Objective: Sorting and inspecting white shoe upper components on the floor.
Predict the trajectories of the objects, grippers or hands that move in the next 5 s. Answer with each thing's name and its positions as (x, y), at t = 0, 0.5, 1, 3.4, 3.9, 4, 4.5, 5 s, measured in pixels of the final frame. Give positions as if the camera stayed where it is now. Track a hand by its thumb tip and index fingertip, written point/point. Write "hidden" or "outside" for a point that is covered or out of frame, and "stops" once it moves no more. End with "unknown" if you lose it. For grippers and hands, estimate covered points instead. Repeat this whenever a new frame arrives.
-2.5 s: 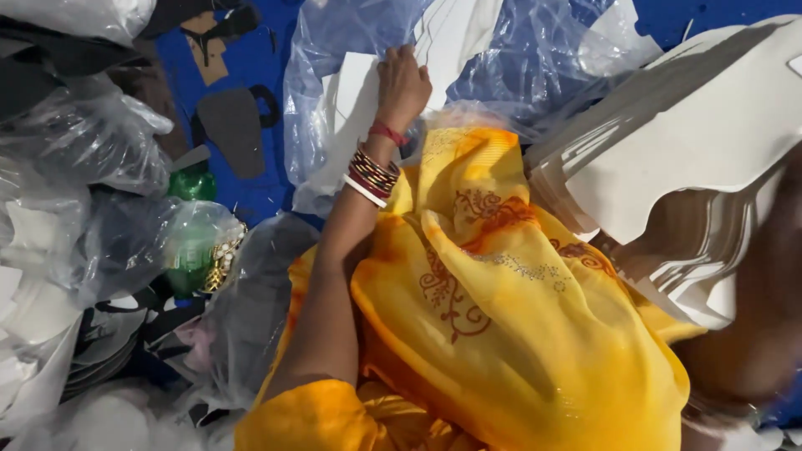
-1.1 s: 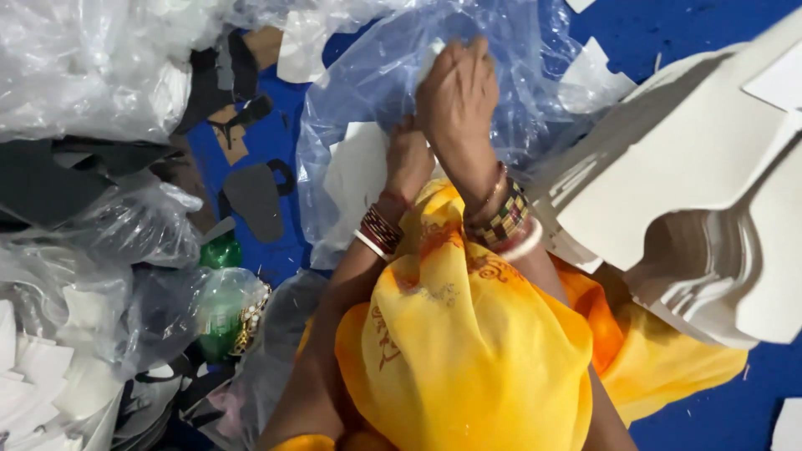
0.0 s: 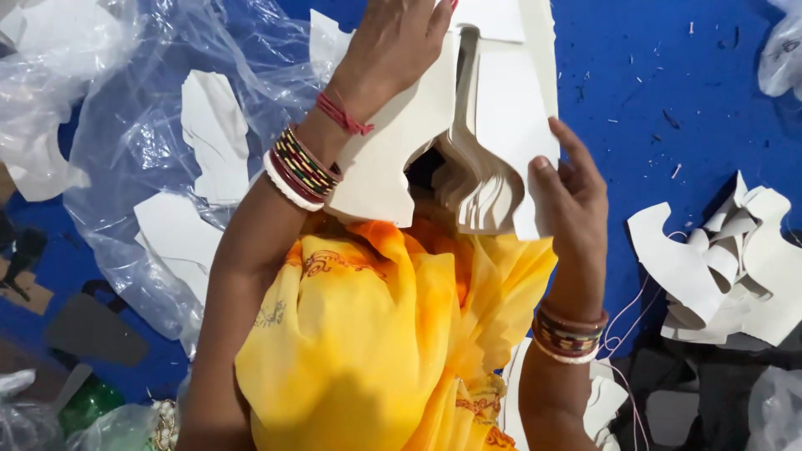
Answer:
white shoe lining piece: (511, 125) (506, 116) (505, 111) (517, 138) (530, 141) stops
white shoe lining piece: (215, 132) (215, 132) (215, 132) (215, 132) (215, 132) (215, 132) (224, 110) (234, 115)
right hand: (539, 163)/(550, 126) (527, 155)/(546, 120) (522, 152)/(546, 120) (513, 191)/(529, 175) (535, 135)/(531, 82) (526, 128)/(521, 78) (407, 266)/(402, 221) (252, 172)/(236, 131)

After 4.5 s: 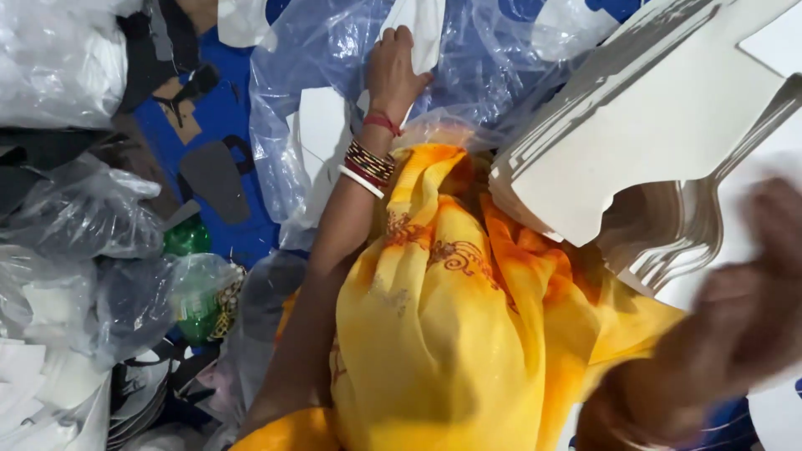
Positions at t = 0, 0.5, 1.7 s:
white shoe lining piece: (417, 31) (425, 39) (727, 153)
left hand: (432, 77)/(411, 44) (404, 57)/(400, 54) (714, 135)/(748, 53)
right hand: (630, 274)/(638, 225) (416, 102)/(424, 57) unknown

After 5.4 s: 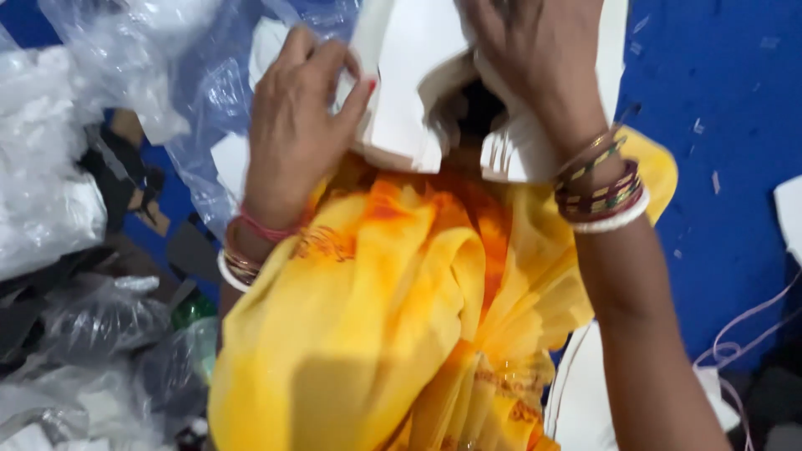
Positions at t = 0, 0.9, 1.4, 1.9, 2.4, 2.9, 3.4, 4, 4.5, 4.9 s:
white shoe lining piece: (407, 69) (423, 25) (423, 25) (423, 25) (423, 25) hidden hidden hidden hidden hidden
cream shoe upper with white toe cap: hidden hidden outside outside outside (114, 186) outside (464, 2) (337, 19) (337, 19)
cream shoe upper with white toe cap: hidden hidden hidden hidden outside (437, 88) outside (676, 13) stops
left hand: (382, 84)/(365, 63) (351, 9)/outside outside outside outside unknown

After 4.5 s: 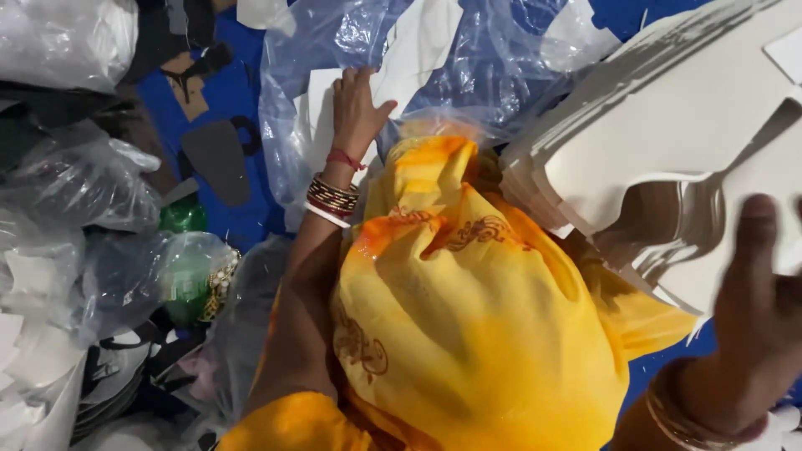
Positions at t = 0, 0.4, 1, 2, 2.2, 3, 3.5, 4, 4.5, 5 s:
white shoe lining piece: (420, 50) (420, 50) (420, 50) outside outside outside outside (727, 21) (665, 65) (650, 64)
white shoe lining piece: hidden hidden hidden hidden hidden hidden outside (396, 20) (394, 67) (394, 67)
small bundle of white lining pieces: (422, 54) (422, 54) (422, 54) outside outside (428, 62) stops
left hand: (397, 98)/(379, 65) (533, 62)/(534, 38) outside outside outside (262, 31)/outside outside (387, 76)/(405, 56) (412, 134)/(416, 81) (711, 144)/(759, 50)
right hand: (757, 237)/(755, 260) (373, 141)/(385, 115) (413, 119)/(419, 94) (396, 20)/outside outside (348, 75)/outside (495, 14)/outside (778, 74)/outside (735, 135)/(765, 107) (716, 258)/outside

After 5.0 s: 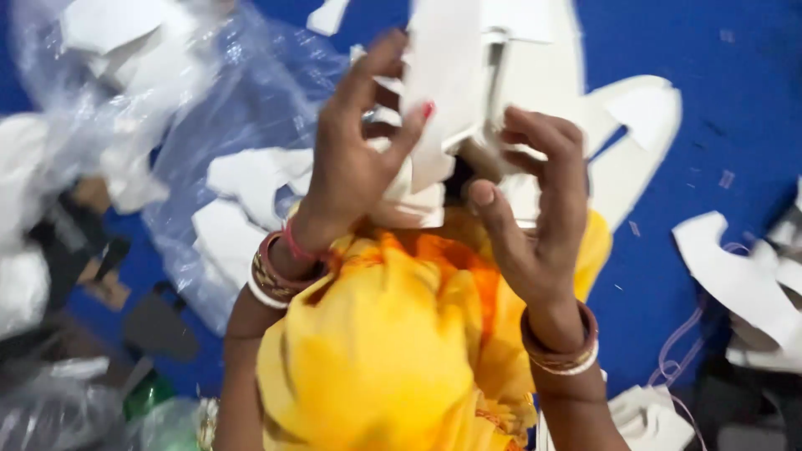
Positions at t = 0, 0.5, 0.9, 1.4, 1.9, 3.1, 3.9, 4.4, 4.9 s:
white shoe lining piece: (445, 81) (637, 174) (565, 145) (570, 124) (561, 115) (557, 112) (560, 112) (585, 121) (585, 121)
left hand: (432, 119)/(411, 55) (516, 104)/(523, 37) (516, 51)/(533, 22) (506, 42)/(528, 22) (501, 44)/(528, 21) unknown
right hand: (464, 189)/(506, 116) (700, 170)/(721, 132) (591, 125)/(602, 101) (581, 100)/(602, 72) (565, 90)/(588, 63) (539, 173)/(581, 100) (538, 182)/(545, 163) (555, 91)/(577, 37) (554, 89)/(566, 39)

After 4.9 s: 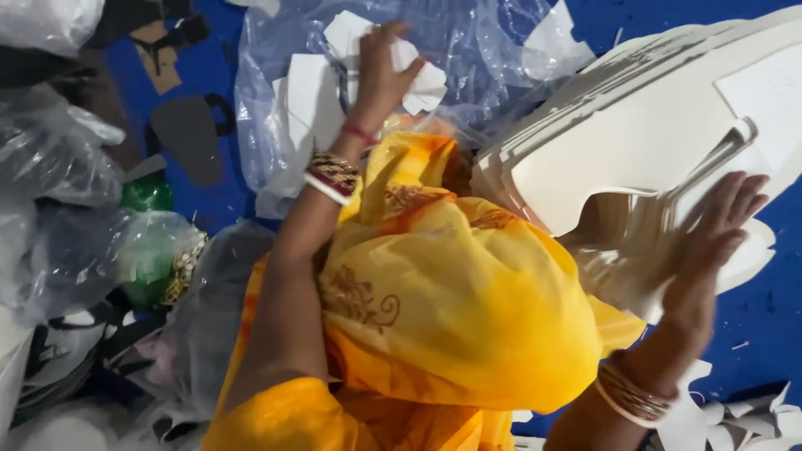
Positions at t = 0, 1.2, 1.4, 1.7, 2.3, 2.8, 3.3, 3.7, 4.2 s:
white shoe lining piece: (313, 103) (313, 103) (313, 103) (313, 103) (300, 81) (286, 101) outside outside outside
left hand: (428, 65)/(410, 28) (388, 77)/(374, 46) (343, 100)/(338, 75) (328, 121)/(290, 90) (313, 131)/(302, 108) (225, 66)/(230, 61) (333, 55)/outside (685, 95)/outside outside
right hand: (710, 218)/(744, 176) (414, 139)/(414, 120) (365, 154)/(368, 136) (337, 137)/(332, 130) (342, 144)/(339, 133) (330, 183)/(308, 156) (400, 134)/(415, 19) (695, 159)/(741, 108) outside

